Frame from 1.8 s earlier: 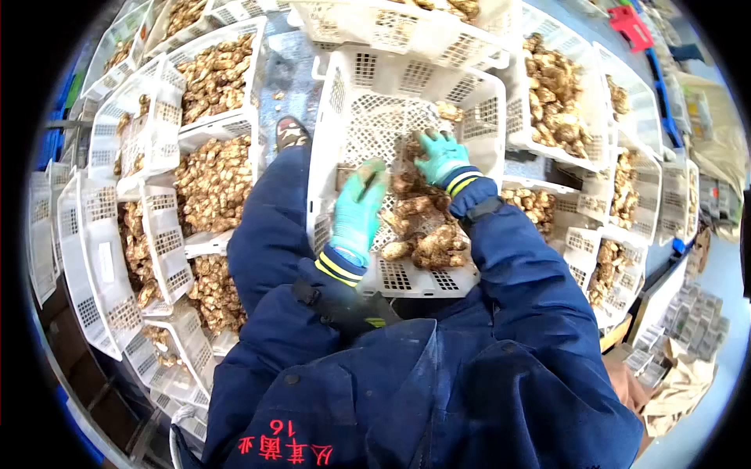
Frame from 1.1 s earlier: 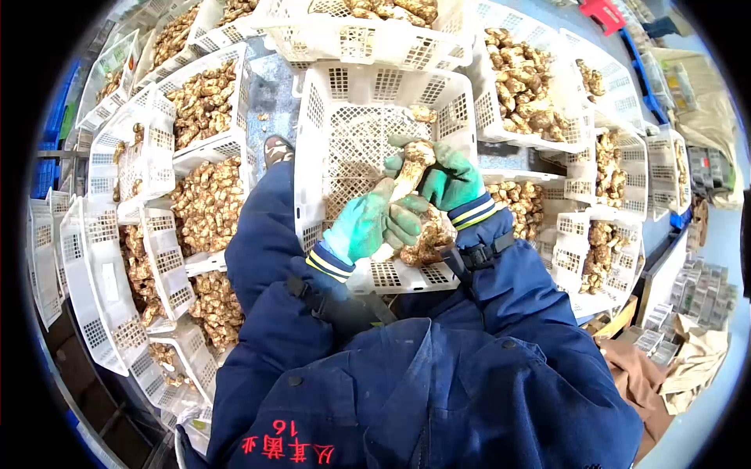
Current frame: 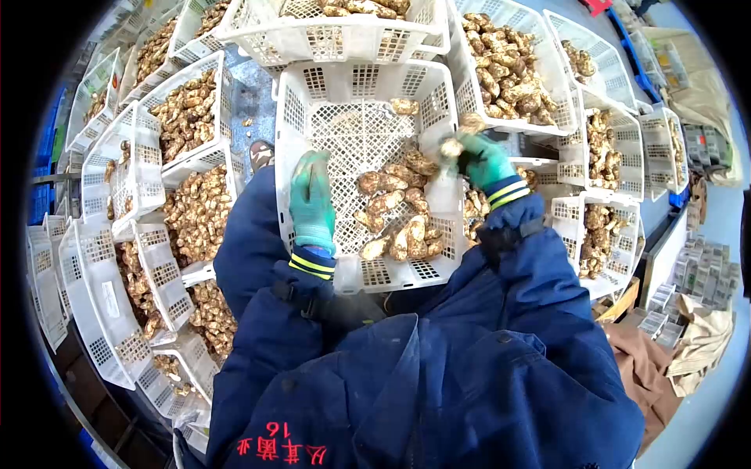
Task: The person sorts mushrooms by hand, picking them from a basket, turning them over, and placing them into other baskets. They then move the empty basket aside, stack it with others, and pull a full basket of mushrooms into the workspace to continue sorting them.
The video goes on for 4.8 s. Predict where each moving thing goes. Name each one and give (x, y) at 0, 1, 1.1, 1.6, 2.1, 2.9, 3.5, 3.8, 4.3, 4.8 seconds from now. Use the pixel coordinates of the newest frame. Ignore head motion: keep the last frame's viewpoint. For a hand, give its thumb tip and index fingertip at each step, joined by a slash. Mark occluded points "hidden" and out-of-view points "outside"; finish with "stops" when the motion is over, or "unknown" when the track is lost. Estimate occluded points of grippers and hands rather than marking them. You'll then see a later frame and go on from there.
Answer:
long brown mushroom: (381, 183) (375, 167) (379, 169) (379, 164) (444, 143) hidden hidden hidden hidden hidden
thick pale mushroom: (420, 163) (420, 163) (420, 163) (420, 163) (420, 163) (420, 163) (402, 157) (393, 167) (378, 161) (417, 36)
left hand: (330, 173)/(326, 156) (327, 180)/(332, 163) (346, 179)/(365, 173) (365, 200)/(369, 188) (314, 167)/(312, 154) (327, 170)/(332, 160) (331, 172)/(338, 161) (347, 179)/(352, 169) (371, 200)/(371, 181) (329, 176)/(331, 158)
right hand: (466, 134)/(451, 133) (393, 147)/(383, 147) (414, 147)/(396, 141) (385, 189)/(368, 193) (447, 149)/(436, 144) (425, 113)/(414, 102) (403, 162)/(404, 145) (401, 155)/(390, 138) (397, 188)/(388, 169) (430, 43)/(412, 40)

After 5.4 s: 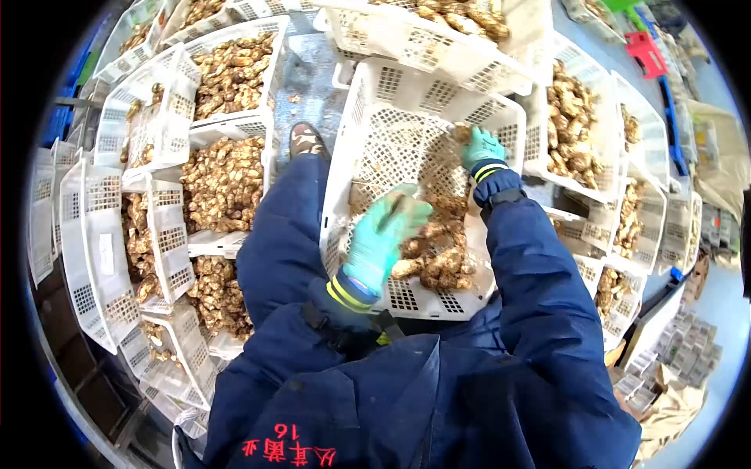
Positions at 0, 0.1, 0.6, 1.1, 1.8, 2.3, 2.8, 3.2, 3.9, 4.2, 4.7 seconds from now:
small pale mushroom: (462, 134) (461, 133) (461, 134) (428, 244) (452, 224) (455, 213) hidden hidden hidden hidden hidden
mottled brown-capped mushroom: hidden hidden hidden hidden hidden hidden (434, 202) (437, 181) (420, 207) (432, 206) (485, 217)
left hand: (407, 202)/(416, 189) (412, 203)/(419, 190) (414, 205)/(414, 185) (416, 212)/(418, 207) (431, 237)/(438, 203) (410, 219)/(416, 206) (382, 193)/(393, 179) (397, 201)/(407, 186) (407, 217)/(428, 224) (435, 234)/(427, 206) (444, 231)/(467, 268)
right hand: (466, 145)/(474, 127) (464, 146)/(470, 124) (453, 147)/(468, 137) (422, 270)/(429, 237) (457, 244)/(482, 176) (474, 218)/(461, 208) (438, 208)/(445, 194) (440, 188)/(444, 181) (454, 242)/(452, 233) (454, 234)/(451, 220) (494, 223)/(467, 212)

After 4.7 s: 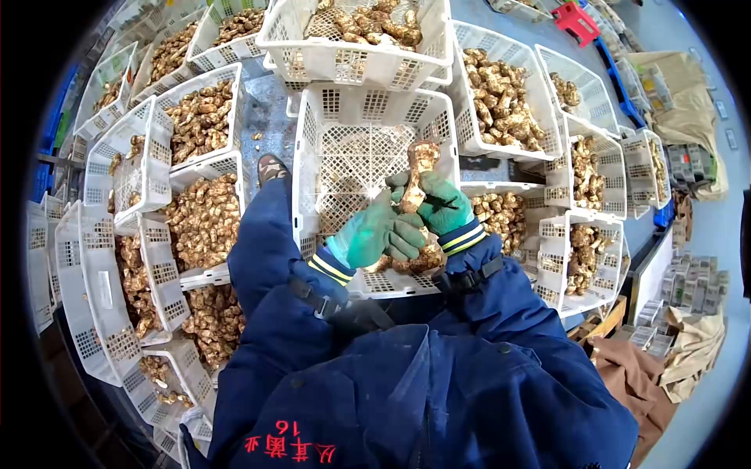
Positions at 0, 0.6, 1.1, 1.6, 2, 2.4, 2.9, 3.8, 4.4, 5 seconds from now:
mottled brown-capped mushroom: (418, 176) (401, 172) hidden hidden hidden hidden hidden hidden hidden hidden
round-capped brown mushroom: hidden hidden (410, 214) (406, 213) (401, 176) (408, 182) (401, 167) (385, 185) (371, 183) (360, 182)
left hand: (385, 194)/(417, 226) (391, 214)/(388, 201) (339, 177)/(335, 164) (349, 184)/(354, 176) (375, 199)/(384, 192) (384, 219)/(398, 218) (376, 212)/(395, 224) (361, 183)/(368, 162) (362, 193)/(367, 177) (354, 200)/(360, 187)
right hand: (427, 179)/(403, 177) (402, 183)/(389, 185) (427, 100)/(409, 80) (409, 218)/(412, 210) (397, 178)/(403, 150) (396, 193)/(383, 177) (399, 187)/(384, 184) (394, 203)/(386, 204) (380, 218)/(396, 214) (403, 207)/(391, 207)

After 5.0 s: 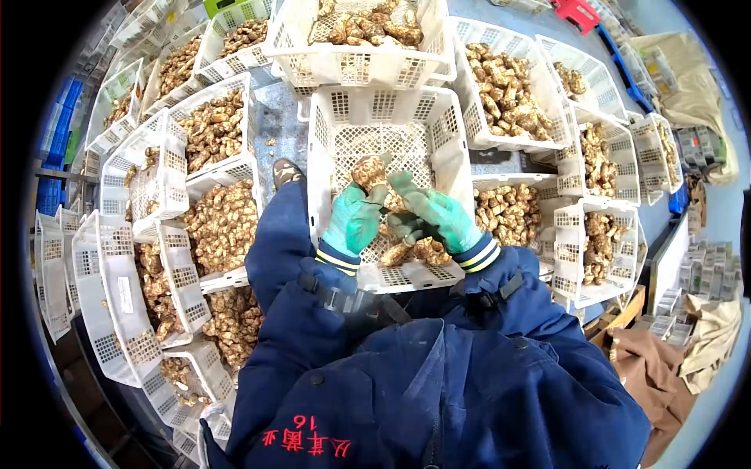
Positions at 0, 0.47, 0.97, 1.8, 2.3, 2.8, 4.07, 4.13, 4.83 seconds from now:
round-capped brown mushroom: (371, 176) (426, 167) hidden hidden hidden hidden hidden hidden hidden
long cream-stemmed mushroom: hidden (404, 211) (405, 217) (414, 181) (414, 130) hidden hidden hidden hidden
stubby mottled mushroom: hidden hidden hidden hidden hidden (400, 213) (400, 213) (400, 213) (408, 189)
left hand: (367, 195)/(372, 182) (358, 181)/(358, 166) (355, 173)/(362, 165) (402, 207)/(409, 206) (381, 195)/(376, 170) (341, 173)/(342, 160) (379, 198)/(376, 189) (378, 200)/(375, 191) (387, 197)/(385, 188)
right hand: (414, 198)/(403, 200) (448, 175)/(436, 179) (408, 223)/(413, 205) (443, 170)/(421, 160) (414, 134)/(406, 129) (409, 210)/(402, 196) (411, 210)/(419, 192) (410, 214)/(417, 192) (407, 226)/(413, 212)

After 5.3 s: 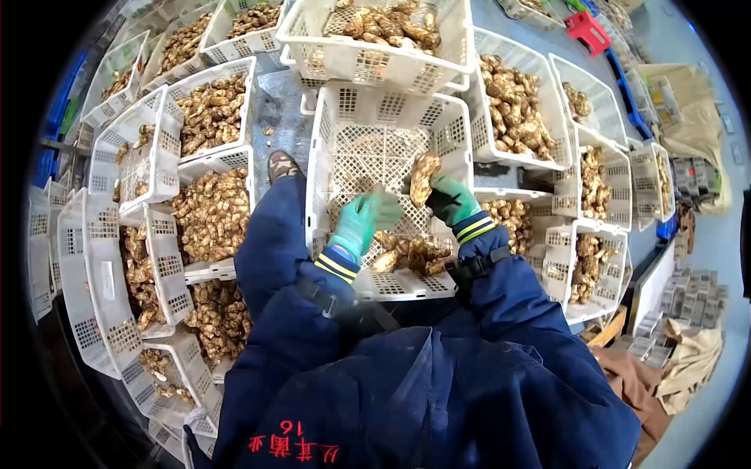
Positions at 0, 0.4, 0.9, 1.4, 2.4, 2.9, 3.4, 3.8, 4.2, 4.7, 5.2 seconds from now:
stubby mottled mushroom: (422, 178) (415, 183) (431, 190) (448, 196) hidden hidden hidden hidden hidden hidden hidden
mushroom with large reddish cap: hidden hidden hidden hidden (412, 233) (415, 197) (409, 210) (409, 199) (455, 193) (463, 191) (524, 138)
left hand: (379, 188)/(396, 198) (397, 198)/(411, 218) (419, 217)/(419, 227) (377, 186)/(388, 180) (359, 177)/(373, 174) (381, 192)/(390, 177) (403, 202)/(403, 182) (367, 180)/(380, 184) (355, 174)/(378, 176) (362, 175)/(376, 181) (356, 176)/(372, 179)
right hand: (430, 183)/(420, 178) (426, 196)/(417, 191) (442, 191)/(412, 182) (447, 213)/(446, 195) (416, 225)/(415, 210) (436, 191)/(424, 200) (432, 210)/(429, 207) (413, 219)/(407, 213) (470, 196)/(442, 192) (474, 196)/(451, 195) (526, 151)/(498, 148)

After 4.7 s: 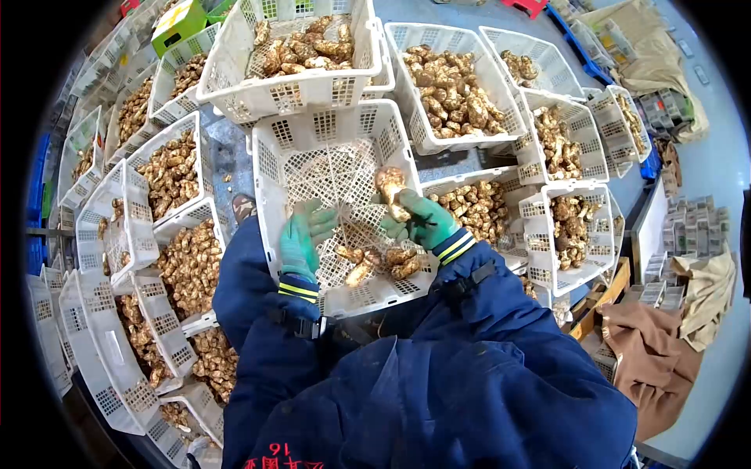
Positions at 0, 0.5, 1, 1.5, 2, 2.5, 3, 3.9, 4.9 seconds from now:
mushroom with large reddish cap: (393, 192) (448, 120) hidden hidden hidden hidden hidden hidden hidden
small dark-capped mushroom: (351, 253) (351, 253) (338, 251) (343, 217) (348, 220) (343, 217) (310, 213) (306, 215) hidden
mushroom with broad golden cap: (405, 264) (405, 264) (405, 264) (405, 264) (405, 264) (405, 264) (405, 264) (384, 254) (352, 207)
left hand: (296, 203)/(317, 203) (292, 205)/(313, 203) (286, 208)/(307, 202) (335, 226)/(349, 225) (362, 245)/(343, 225) (356, 242)/(344, 226) (319, 224)/(341, 222) (324, 227)/(316, 223) (332, 246)/(345, 242)
right hand: (406, 194)/(386, 198) (453, 133)/(426, 138) (347, 262)/(353, 248) (358, 216)/(341, 192) (353, 223)/(342, 216) (344, 231)/(343, 210) (383, 246)/(387, 229) (388, 257)/(387, 237) (363, 228)/(344, 202)

